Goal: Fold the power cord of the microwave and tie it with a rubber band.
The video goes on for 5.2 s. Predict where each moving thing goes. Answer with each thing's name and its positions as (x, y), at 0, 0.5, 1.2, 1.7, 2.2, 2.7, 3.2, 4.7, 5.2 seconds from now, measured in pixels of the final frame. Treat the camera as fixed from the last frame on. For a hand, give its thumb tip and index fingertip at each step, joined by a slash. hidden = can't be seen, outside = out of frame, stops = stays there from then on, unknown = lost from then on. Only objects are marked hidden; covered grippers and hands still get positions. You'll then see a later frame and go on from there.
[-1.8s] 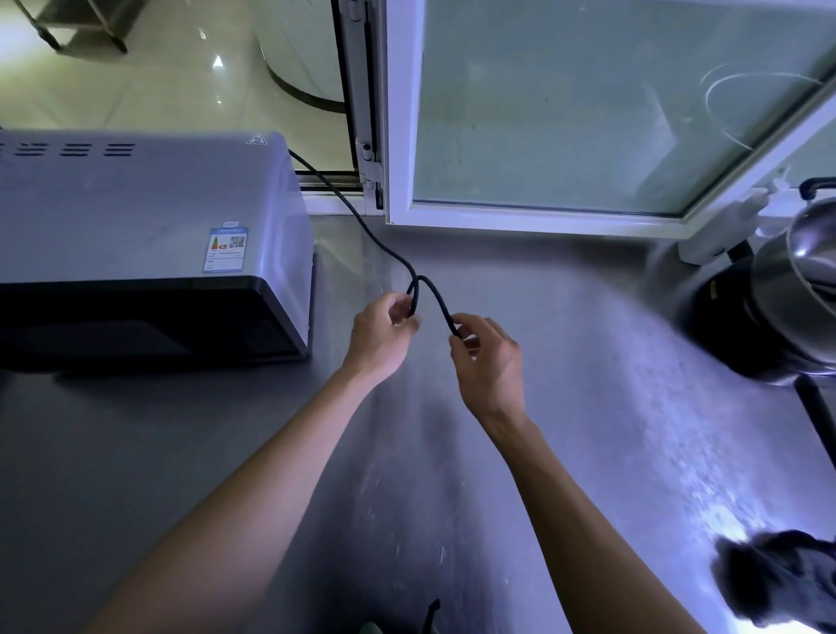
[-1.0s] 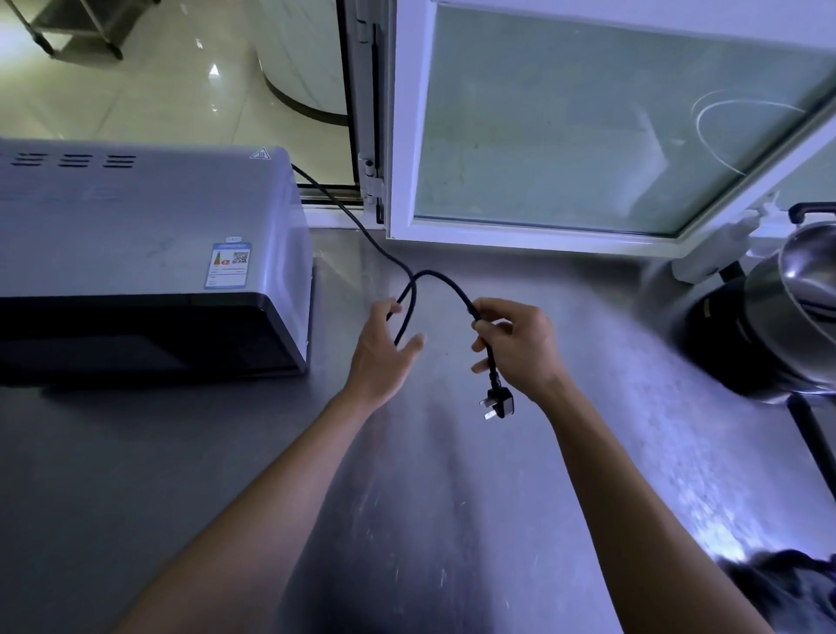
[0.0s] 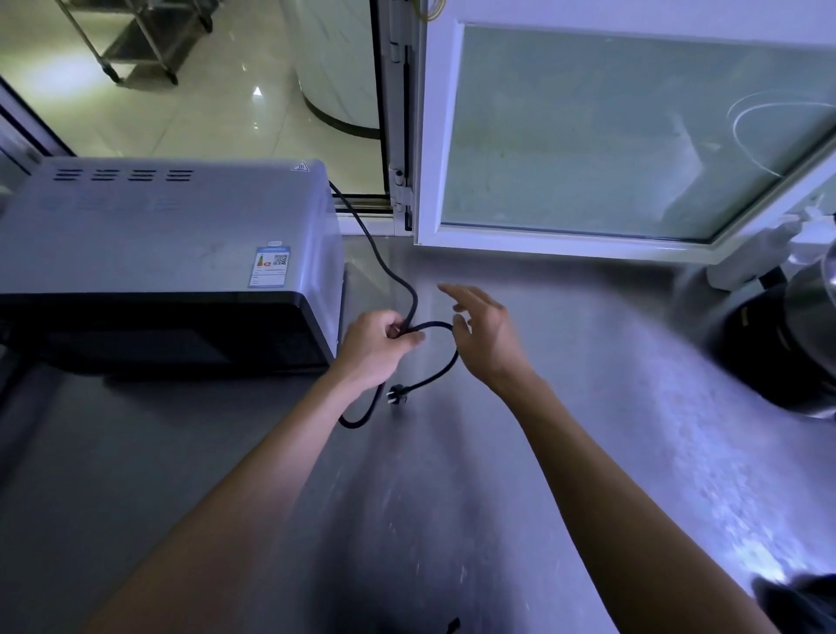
black microwave power cord: (402, 329) (407, 332) (437, 290) (461, 250) (436, 259) (426, 272) (426, 248) (416, 214) (408, 207)
left hand: (423, 332)/(404, 344) (417, 350)/(402, 351) (379, 291)/(394, 278) (443, 307)/(430, 265) (418, 278)/(417, 283) (407, 280)/(411, 277) (400, 260)/(398, 265) (404, 233)/(407, 253) (397, 224)/(402, 246)
right hand: (465, 319)/(444, 287) (425, 330)/(418, 313) (441, 302)/(441, 297) (438, 263)/(433, 272) (451, 253)/(441, 262) (449, 268)/(448, 260) (458, 261)/(452, 265) (444, 195)/(430, 210) (442, 191)/(435, 183)

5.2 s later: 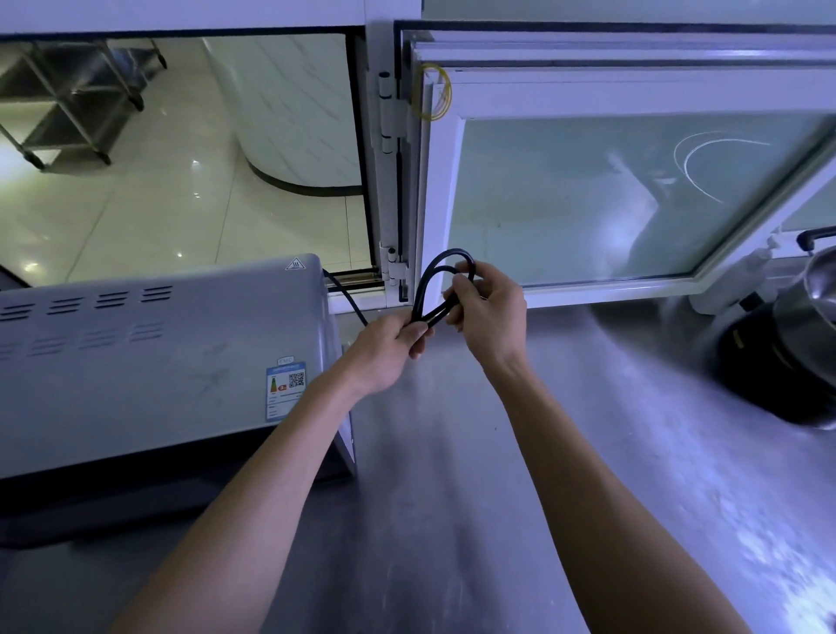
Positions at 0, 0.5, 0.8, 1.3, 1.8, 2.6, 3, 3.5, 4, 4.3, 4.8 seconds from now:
black microwave power cord: (428, 301) (423, 306) (425, 304) (420, 306) (419, 297) (387, 219) (376, 167) (371, 156) (394, 233) (413, 271) (417, 292)
yellow rubber band: (435, 93) (435, 93) (435, 93) (435, 93) (435, 93) (435, 93) (435, 93) (432, 94) (468, 232) (486, 298) (486, 314)
left hand: (418, 319)/(428, 341) (415, 324)/(422, 346) (421, 323)/(426, 347) (421, 319)/(416, 351) (411, 313)/(416, 342) (386, 240)/(391, 270) (375, 191)/(384, 220) (374, 184)/(380, 215) (392, 259)/(395, 284) (408, 291)/(410, 315) (410, 309)/(415, 332)
right hand: (465, 281)/(455, 273) (448, 279)/(438, 271) (448, 270)/(457, 241) (452, 267)/(468, 290) (442, 259)/(460, 283) (448, 148)/(454, 135) (449, 77)/(447, 63) (450, 67)/(446, 87) (483, 226)/(476, 237) (494, 299)/(488, 312) (483, 325)/(475, 326)

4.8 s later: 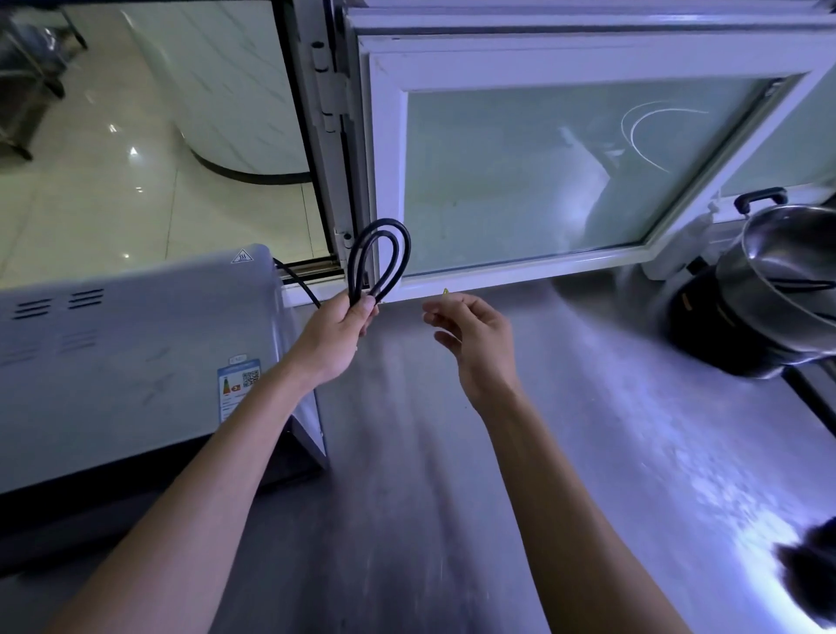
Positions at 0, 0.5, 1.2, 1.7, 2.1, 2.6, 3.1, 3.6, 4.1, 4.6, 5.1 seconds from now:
black microwave power cord: (372, 276) (372, 280) (383, 300) (391, 312) (379, 301) (378, 298) (379, 292) (357, 272) (371, 284) (373, 272) (357, 261)
yellow rubber band: (445, 294) (439, 307) (438, 282) (404, 276) (381, 279) (376, 291) (390, 306) (364, 278) (372, 279) (374, 270) (360, 286)
left hand: (367, 294)/(374, 318) (365, 299)/(372, 320) (367, 318)/(370, 343) (374, 321)/(374, 344) (373, 312)/(384, 326) (371, 310)/(387, 315) (364, 305)/(367, 325) (345, 290)/(351, 315) (358, 300)/(360, 324) (360, 293)/(373, 313) (345, 282)/(354, 302)
right hand: (443, 306)/(434, 307) (444, 310)/(443, 302) (421, 295)/(432, 258) (398, 291)/(411, 257) (377, 293)/(381, 269) (369, 296)/(373, 291) (385, 300)/(379, 312) (387, 281)/(386, 306) (387, 293)/(381, 292) (386, 286)/(381, 287) (379, 312)/(367, 314)

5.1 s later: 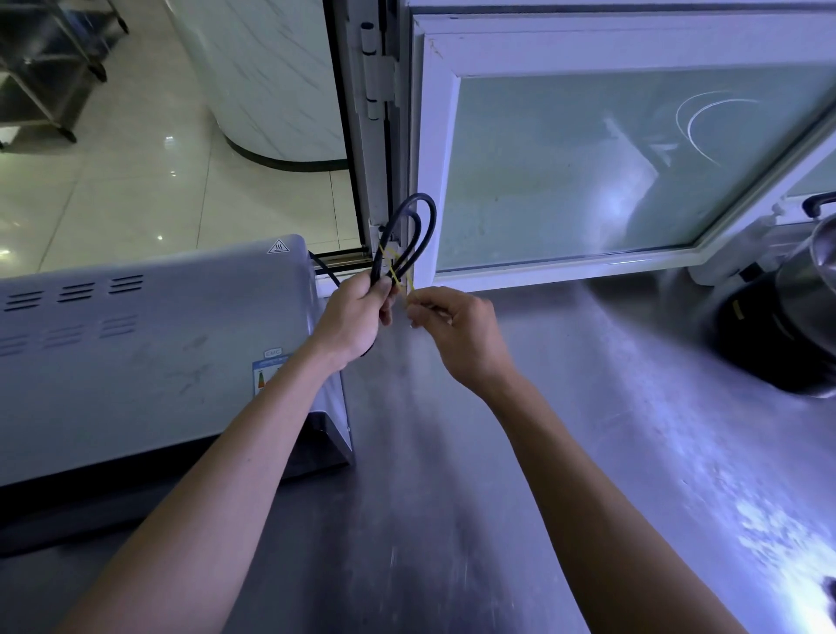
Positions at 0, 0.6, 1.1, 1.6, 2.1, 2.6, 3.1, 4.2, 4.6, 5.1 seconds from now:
black microwave power cord: (396, 256) (375, 258) (367, 260) (382, 265) (395, 271) (409, 279) (426, 304) (428, 317) stops
yellow rubber band: (398, 284) (402, 292) (390, 313) (405, 296) (416, 291) (408, 298) (438, 307) (434, 320) (424, 320) (423, 319)
left hand: (382, 278)/(391, 300) (369, 281)/(382, 298) (365, 281)/(377, 295) (376, 287)/(389, 305) (386, 296)/(396, 313) (397, 302)/(406, 323) (404, 318)/(404, 339) (413, 315)/(408, 332) (414, 318)/(406, 334) (412, 320)/(414, 325)
right hand: (418, 311)/(407, 314) (465, 321)/(446, 321) (412, 356)/(407, 343) (457, 277)/(434, 268) (462, 272)/(433, 275) (458, 240)/(429, 261) (451, 242)/(432, 274) (439, 286)/(470, 317) (440, 295)/(453, 318) (441, 318)/(440, 321)

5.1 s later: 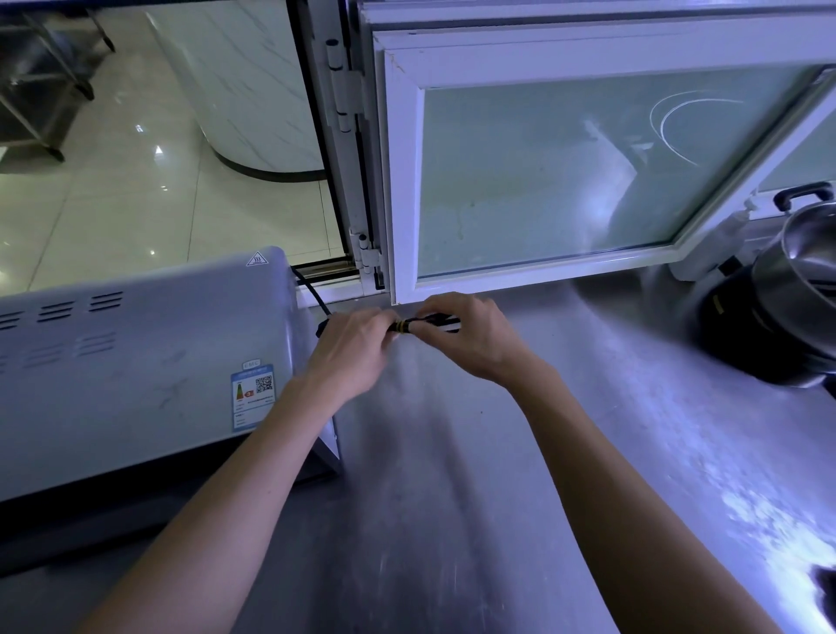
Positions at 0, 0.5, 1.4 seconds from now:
black microwave power cord: (405, 324) (417, 345) (397, 363)
yellow rubber band: (401, 325) (414, 344) (395, 363)
left hand: (391, 326)/(393, 332) (396, 351)/(409, 339) (381, 378)/(386, 365)
right hand: (417, 324)/(416, 326) (438, 363)/(432, 341) (413, 374)/(408, 350)

